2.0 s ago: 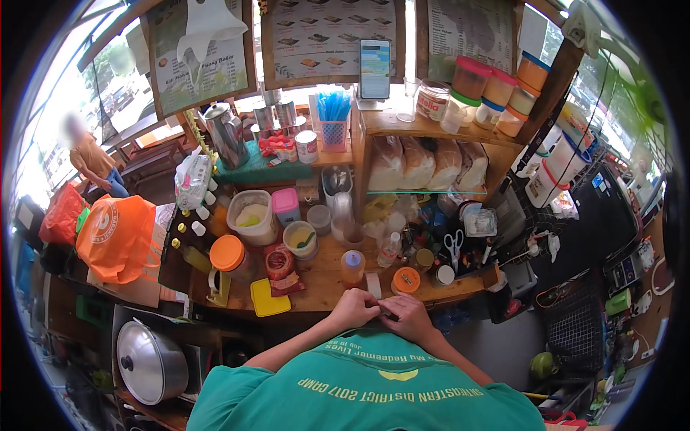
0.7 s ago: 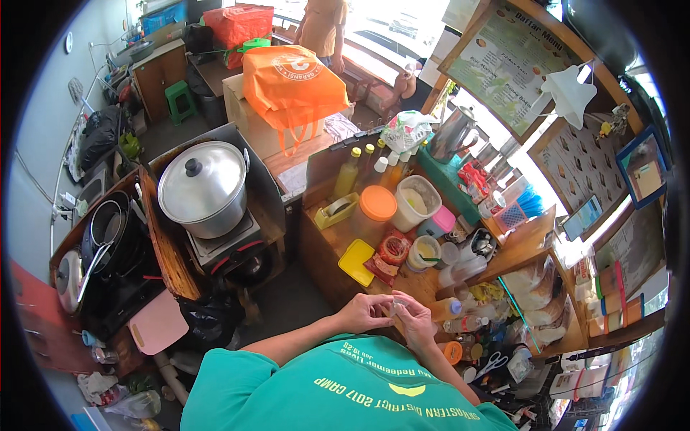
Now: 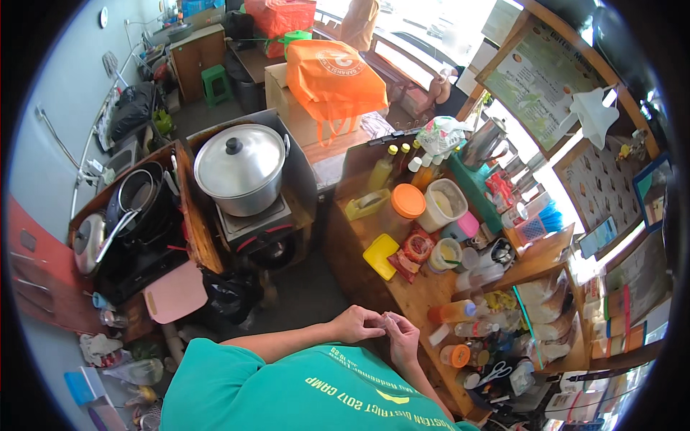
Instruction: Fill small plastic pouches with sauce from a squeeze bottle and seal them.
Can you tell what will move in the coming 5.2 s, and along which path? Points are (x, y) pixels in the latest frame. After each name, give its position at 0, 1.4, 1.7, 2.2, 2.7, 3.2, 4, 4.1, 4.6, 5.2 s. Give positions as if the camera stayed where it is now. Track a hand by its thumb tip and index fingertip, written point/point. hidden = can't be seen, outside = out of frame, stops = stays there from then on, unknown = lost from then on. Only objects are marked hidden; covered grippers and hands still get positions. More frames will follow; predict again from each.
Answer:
small clear plastic pouch: (386, 322) (388, 296) (385, 295) (382, 297) (383, 300) (391, 307) hidden hidden hidden (378, 339)
left hand: (383, 331)/(386, 322) (273, 98)/(276, 84) (271, 96)/(275, 84) (311, 67)/(307, 55) (310, 70)/(304, 57) (320, 68)/(318, 50) (280, 100)/(281, 85) (266, 93)/(270, 85) unknown
right hand: (389, 319)/(386, 313) (395, 290)/(395, 290) (393, 290)/(392, 290) (392, 291)/(392, 291) (390, 295)/(391, 295) (393, 301)/(392, 304) (376, 321)/(378, 323) (373, 317)/(375, 319) (371, 315)/(373, 319) (383, 337)/(383, 334)

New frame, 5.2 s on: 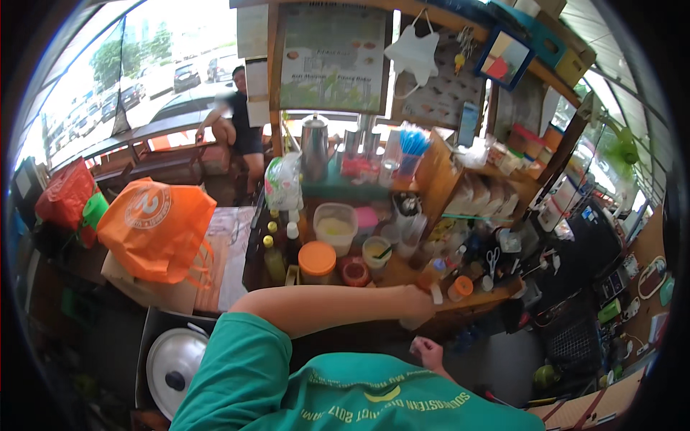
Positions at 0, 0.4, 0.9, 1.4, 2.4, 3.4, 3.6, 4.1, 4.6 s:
orange sauce squeeze bottle with blue cap: (431, 274) (431, 274) (427, 274) (460, 263) (516, 197) (493, 155) (485, 152) (490, 157) (494, 151)
small clear plastic pouch: (415, 346) (430, 350) (475, 369) (497, 326) (483, 251) (462, 230) stops
left hand: (408, 325)/(419, 317) (386, 352)/(390, 342) (433, 285)/(417, 266) (454, 266)/(455, 247) (501, 189)/(521, 202) (477, 152)/(511, 167) (464, 148)/(498, 168) (471, 151)/(511, 174) (471, 157)/(509, 178)
right hand: (416, 342)/(413, 340) (430, 348)/(427, 346) (476, 367)/(475, 362) (497, 326)/(495, 318) (477, 250)/(475, 233) (456, 238)/(457, 216) (458, 237)/(456, 216) stops

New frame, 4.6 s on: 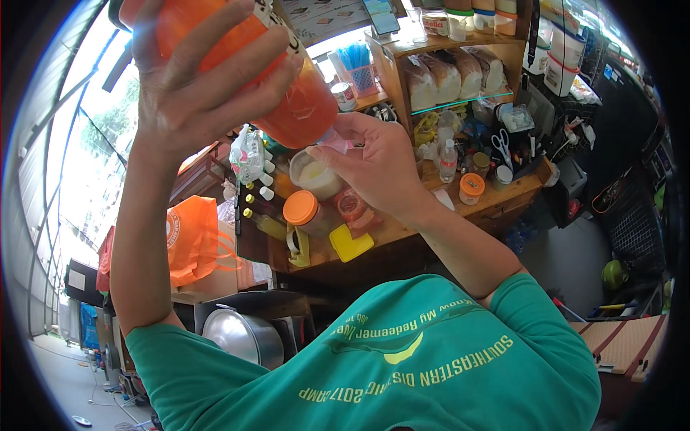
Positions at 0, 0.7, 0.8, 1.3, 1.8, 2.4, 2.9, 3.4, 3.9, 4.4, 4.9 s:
orange sauce squeeze bottle with blue cap: (237, 62) (222, 56) (224, 55) (248, 51) (369, 118) (413, 69) (407, 59) (397, 106) (396, 196) (408, 183) hidden
small clear plastic pouch: (339, 142) (337, 144) (337, 143) (359, 139) (444, 149) (484, 149) (473, 146) (470, 150) (484, 183) (472, 169) (441, 169)
left hand: (253, 77)/(290, 64) (251, 75)/(275, 62) (252, 76)/(275, 61) (274, 75)/(304, 54) (368, 130)/(373, 95) (409, 76)/(449, 63) (415, 71)/(449, 62) (398, 117)/(406, 84) (412, 199)/(388, 184) (423, 203)/(419, 200) (433, 165)/(433, 159)
right hand: (314, 152)/(316, 126) (306, 150)/(310, 127) (306, 149)/(311, 128) (331, 143)/(335, 117) (430, 148)/(434, 130) (472, 150)/(477, 131) (455, 144)/(461, 122) (462, 150)/(468, 133) (477, 184)/(481, 168) (467, 176)/(470, 157) (451, 166)/(444, 151)

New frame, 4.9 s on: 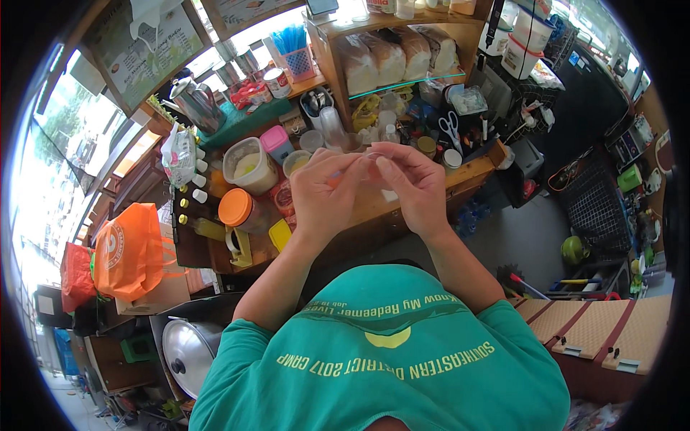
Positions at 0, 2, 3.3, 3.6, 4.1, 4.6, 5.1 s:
small clear plastic pouch: (371, 167) (407, 162) (434, 178) (439, 176) (443, 171) (441, 160) (452, 174)
left hand: (362, 163)/(363, 155) (393, 156)/(394, 146) (427, 171)/(422, 166) (434, 168)/(429, 163) (433, 164)/(426, 160) (432, 155)/(423, 153) (445, 164)/(439, 161)
right hand: (383, 164)/(375, 146) (422, 148)/(411, 139) (444, 161)/(435, 157) (446, 160)/(437, 154) (447, 156)/(436, 156) (439, 182)/(426, 161) (456, 157)/(445, 157)

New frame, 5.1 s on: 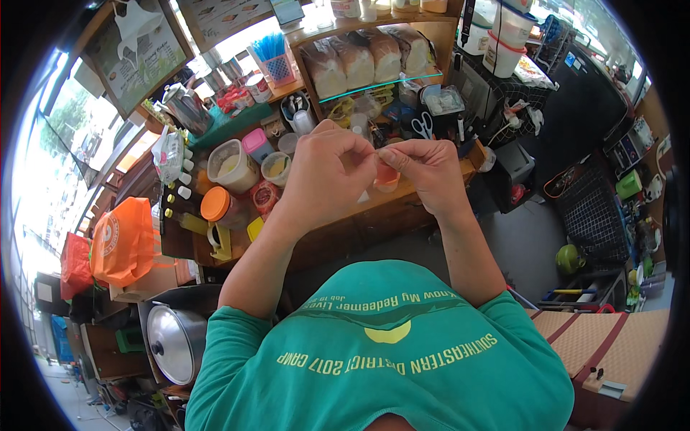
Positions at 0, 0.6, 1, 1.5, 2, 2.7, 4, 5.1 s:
small clear plastic pouch: (384, 169) (360, 178) (348, 184) (324, 176) (344, 201) (335, 187) stops
flat clear plastic pouches: (363, 197) (363, 197) (363, 197) (363, 197) (363, 197) (363, 197) (370, 204) (329, 222)
left hand: (370, 160)/(366, 157) (303, 224)/(303, 228) (296, 252)/(296, 256) (300, 195)/(300, 194) (312, 202)/(312, 201) (325, 284)/(326, 283) (372, 215)/(357, 197) (322, 237)/(318, 211)
right hand: (386, 152)/(377, 153) (364, 169)/(359, 170) (345, 186)/(346, 181) (331, 167)/(326, 165) (341, 191)/(339, 195) (407, 209)/(406, 214) (385, 184)/(380, 182) (332, 217)/(332, 216)

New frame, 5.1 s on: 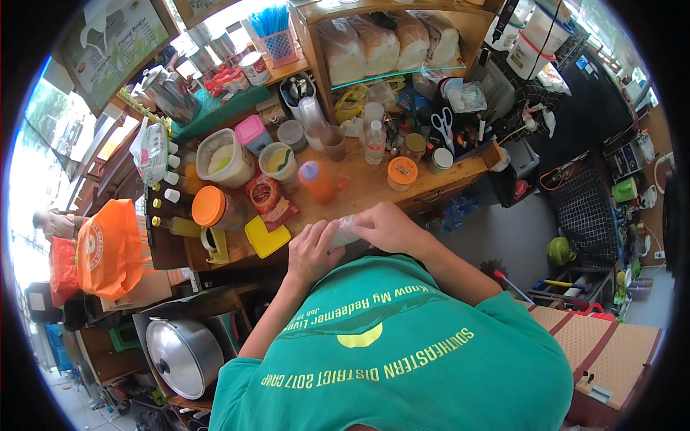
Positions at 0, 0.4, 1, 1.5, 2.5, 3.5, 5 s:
flat clear plastic pouches: (345, 231) (352, 231) (345, 236) (338, 234) (342, 228) (377, 188) (383, 182)
left hand: (338, 249)/(336, 222) (344, 249)/(344, 221) (341, 253)/(337, 229) (334, 252)/(325, 228) (340, 245)/(326, 225) (375, 211)/(360, 189) (380, 182)/(381, 187)
right hand: (354, 232)/(352, 228) (361, 231)/(365, 232) (349, 238)/(350, 233) (346, 234)/(348, 232) (351, 227)/(356, 219) (392, 182)/(389, 181) (406, 177)/(399, 179)

